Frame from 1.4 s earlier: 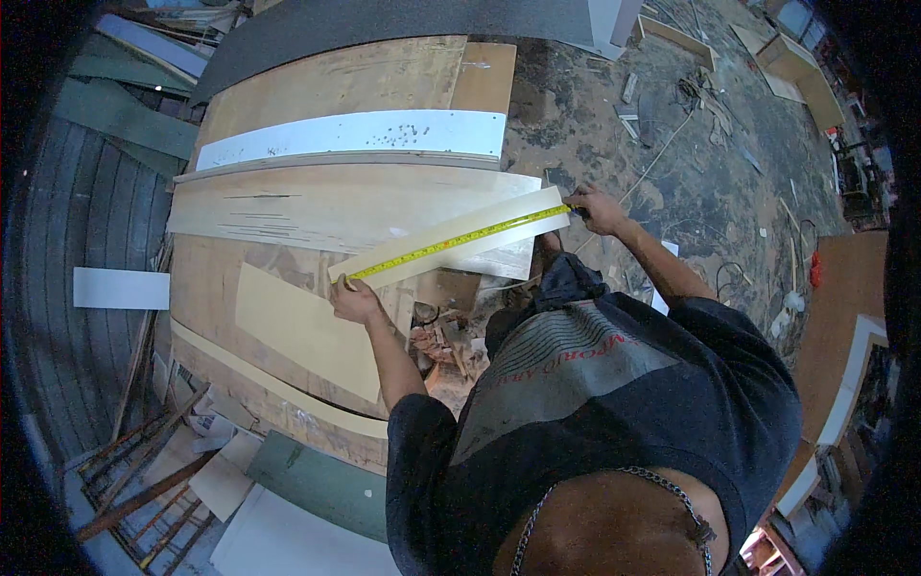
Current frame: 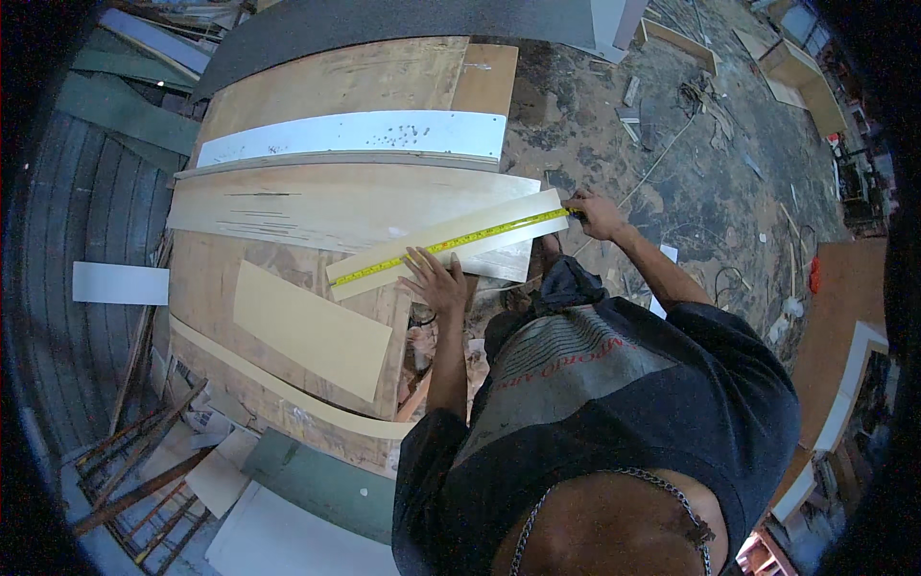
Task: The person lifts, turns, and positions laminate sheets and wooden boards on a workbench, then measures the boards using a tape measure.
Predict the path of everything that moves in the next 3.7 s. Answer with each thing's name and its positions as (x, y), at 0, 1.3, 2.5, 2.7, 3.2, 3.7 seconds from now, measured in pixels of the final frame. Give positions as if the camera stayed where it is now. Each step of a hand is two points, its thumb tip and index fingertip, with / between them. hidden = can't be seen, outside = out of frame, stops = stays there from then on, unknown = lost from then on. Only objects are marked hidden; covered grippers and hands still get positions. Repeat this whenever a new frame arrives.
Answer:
yellow tape measure: (463, 240) (463, 241) (499, 229) (493, 234) (503, 231) (503, 228)
left hand: (454, 257)/(419, 247) (480, 262)/(460, 241) (468, 255)/(444, 242) (467, 258)/(442, 242) (475, 258)/(447, 243) (477, 256)/(449, 240)
right hand: (588, 223)/(566, 204) (586, 222)/(566, 204) (559, 223)/(558, 219) (559, 222)/(551, 214) (565, 226)/(555, 213) (566, 224)/(554, 212)

